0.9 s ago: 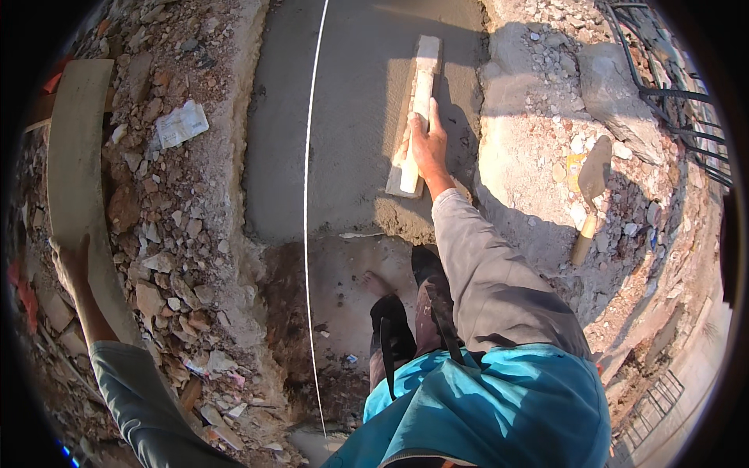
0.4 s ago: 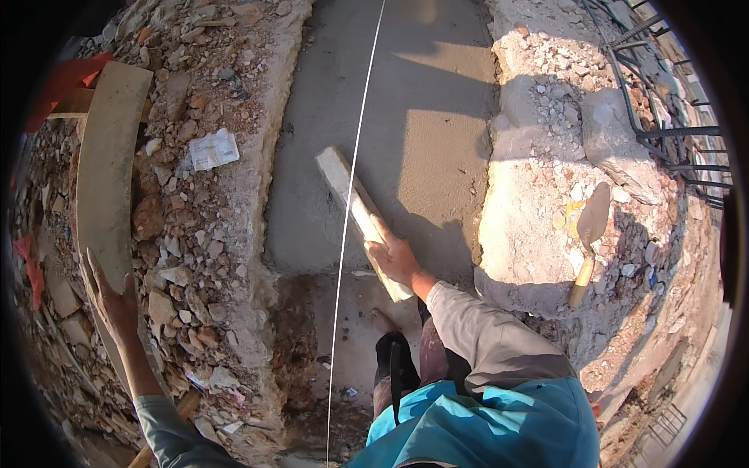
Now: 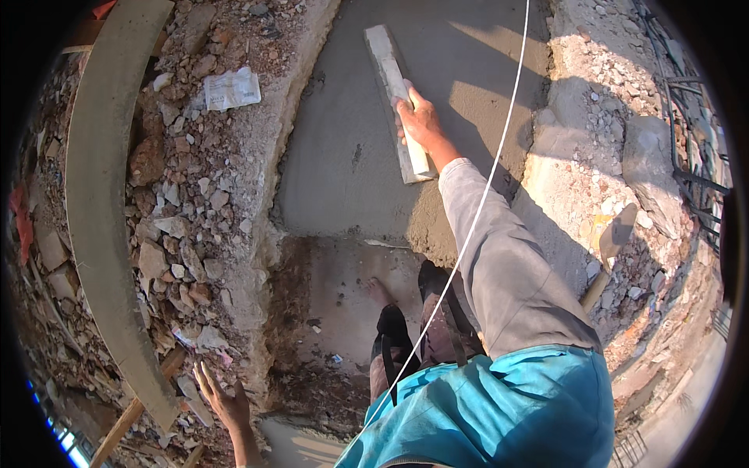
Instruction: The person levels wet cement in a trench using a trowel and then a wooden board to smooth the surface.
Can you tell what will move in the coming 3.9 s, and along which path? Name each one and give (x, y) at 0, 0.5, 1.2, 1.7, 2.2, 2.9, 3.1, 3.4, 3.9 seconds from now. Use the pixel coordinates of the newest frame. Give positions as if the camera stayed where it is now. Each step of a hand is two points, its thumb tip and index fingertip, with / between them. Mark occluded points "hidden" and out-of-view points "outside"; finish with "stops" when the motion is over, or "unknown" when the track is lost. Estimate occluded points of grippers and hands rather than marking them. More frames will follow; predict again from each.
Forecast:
wooden hand float: (397, 103) (358, 216) (352, 298) (513, 367) (495, 427) (446, 442) (435, 443) (406, 442) (428, 439)
metal trowel with wooden handle: (610, 250) (610, 250) (610, 250) (610, 250) (587, 227) (665, 272) (667, 258) (662, 255) (676, 269)
left hand: (234, 383)/(202, 360) (241, 407)/(209, 389) (219, 391)/(189, 378) outside (561, 249)/(552, 242) (637, 281)/(649, 275) (650, 268)/(662, 261) (650, 256)/(661, 247) (645, 300)/(658, 282)
right hand: (397, 103)/(406, 88) (367, 235)/(372, 206) (363, 322)/(368, 290) (489, 391)/(515, 376) (473, 436)/(490, 434) (425, 445)/(431, 449) (417, 444)/(421, 450) (393, 437)/(396, 445) (417, 440)/(415, 445)

